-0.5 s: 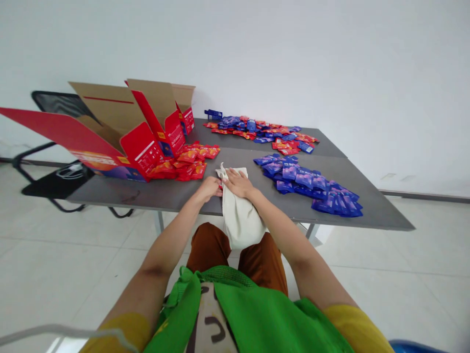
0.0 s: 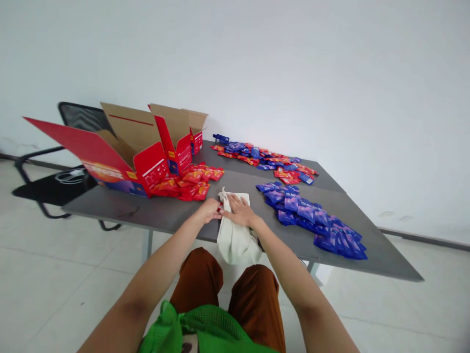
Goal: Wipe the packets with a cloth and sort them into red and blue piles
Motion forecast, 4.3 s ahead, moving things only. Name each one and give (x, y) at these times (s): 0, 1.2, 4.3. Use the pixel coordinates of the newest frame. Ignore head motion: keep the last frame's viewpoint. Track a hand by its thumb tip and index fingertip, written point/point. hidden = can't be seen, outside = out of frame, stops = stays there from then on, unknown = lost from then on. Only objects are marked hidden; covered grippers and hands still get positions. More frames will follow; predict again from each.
white cloth: (236, 235) (248, 251) (226, 233)
left hand: (227, 202)/(227, 203) (180, 180)/(180, 173) (209, 214)/(208, 220)
right hand: (222, 209)/(226, 194) (261, 218)/(260, 225) (228, 209)/(230, 207)

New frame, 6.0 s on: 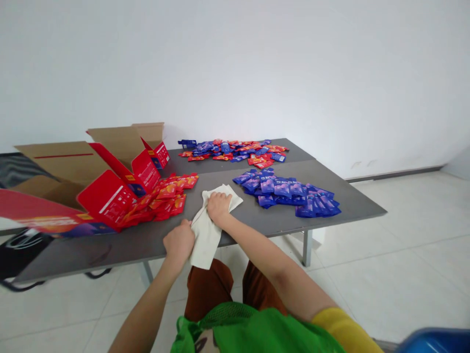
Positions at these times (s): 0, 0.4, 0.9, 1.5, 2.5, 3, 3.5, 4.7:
white cloth: (210, 225) (208, 230) (217, 223) (232, 203) (211, 230) (209, 223) (211, 217) (237, 226)
red packet: hidden hidden (198, 216) (177, 220) (198, 211) hidden hidden (199, 196)
left hand: (187, 224)/(186, 228) (189, 225)/(188, 230) (195, 222)/(191, 230) (199, 227)/(197, 234) (201, 228)/(199, 217) unknown
right hand: (211, 199)/(214, 199) (203, 204)/(208, 203) (221, 192)/(229, 194) (228, 184)/(231, 174) (199, 216)/(198, 209) (195, 214)/(196, 204) (200, 208)/(205, 201) (231, 211)/(235, 209)

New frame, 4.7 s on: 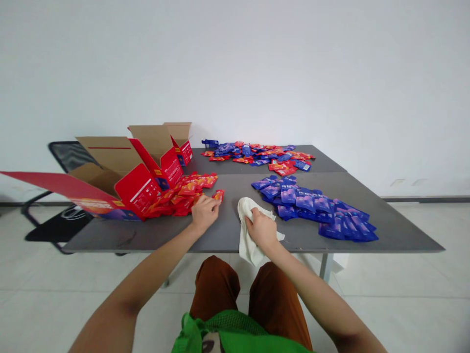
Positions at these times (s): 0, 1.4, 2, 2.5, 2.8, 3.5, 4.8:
white cloth: (253, 233) (251, 231) (251, 220) (251, 221) (252, 229) (237, 232) (230, 240)
red packet: hidden hidden hidden (245, 159) (244, 172) (219, 221) hidden
left hand: (217, 202)/(220, 202) (215, 188)/(221, 186) (235, 166)/(237, 165) (246, 166)/(243, 162) (237, 182)/(240, 179) (215, 228)/(215, 215) (214, 231)/(217, 218)
right hand: (248, 217)/(252, 215) (249, 216)/(252, 216) (251, 221)/(249, 217) (249, 220)/(248, 218) (249, 215)/(252, 215) (232, 218)/(234, 203) (218, 218)/(224, 220)

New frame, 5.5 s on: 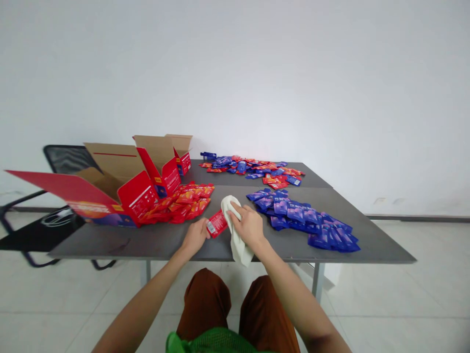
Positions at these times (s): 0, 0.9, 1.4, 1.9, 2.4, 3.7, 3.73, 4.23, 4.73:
white cloth: (237, 231) (230, 234) (234, 241) (239, 228) (240, 230) (240, 226) (240, 228) stops
red packet: (217, 225) (217, 230) (228, 211) (221, 222) (211, 219) (203, 198) (202, 200) (206, 206) (211, 205)
left hand: (208, 221)/(209, 231) (214, 220)/(213, 227) (214, 223)/(211, 227) (214, 221)/(209, 227) (207, 213)/(204, 223) (204, 210)/(202, 206) stops
right hand: (231, 213)/(232, 203) (219, 215)/(221, 214) (219, 227)/(220, 220) (233, 211)/(236, 208) stops

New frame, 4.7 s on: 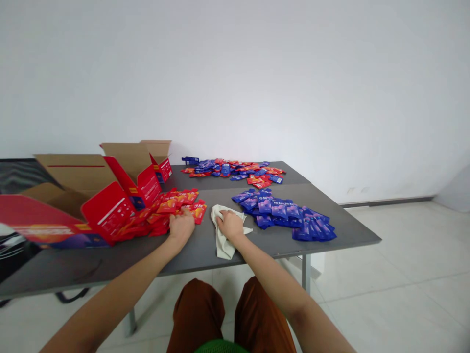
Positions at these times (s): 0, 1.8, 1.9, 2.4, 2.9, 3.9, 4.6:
white cloth: (225, 233) (244, 229) (243, 232) (244, 246) (230, 248) (225, 246) (226, 236)
blue packet: hidden hidden hidden (210, 203) (213, 230) (215, 217) (209, 236)
left hand: (188, 218)/(184, 209) (220, 168)/(217, 167) (216, 166)/(213, 164) (202, 186)/(203, 182) (206, 214)/(203, 205) (207, 245)/(207, 244) (210, 245)/(206, 239)
right hand: (217, 217)/(220, 214) (236, 233)/(234, 225) (237, 231)/(235, 224) (237, 230)/(237, 224) (217, 240)/(217, 232) (208, 233)/(210, 231) (210, 226)/(213, 221)

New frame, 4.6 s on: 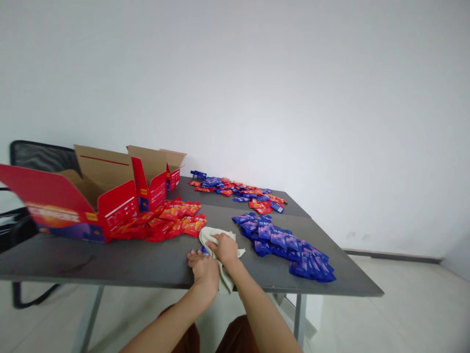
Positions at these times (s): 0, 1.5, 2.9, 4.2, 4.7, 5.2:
white cloth: (221, 255) (222, 251) (223, 266) (230, 272) (231, 269) (259, 297)
blue packet: (205, 251) (208, 253) (217, 230) (203, 222) (217, 232) (228, 240)
left hand: (204, 261)/(201, 254) (211, 259)/(204, 247) (207, 246)/(208, 243) (192, 226)/(196, 226) unknown
right hand: (208, 241)/(212, 236) (208, 244)/(209, 238) (212, 253)/(207, 248) (221, 257)/(227, 256) (226, 257)/(232, 257) (255, 275)/(257, 276)

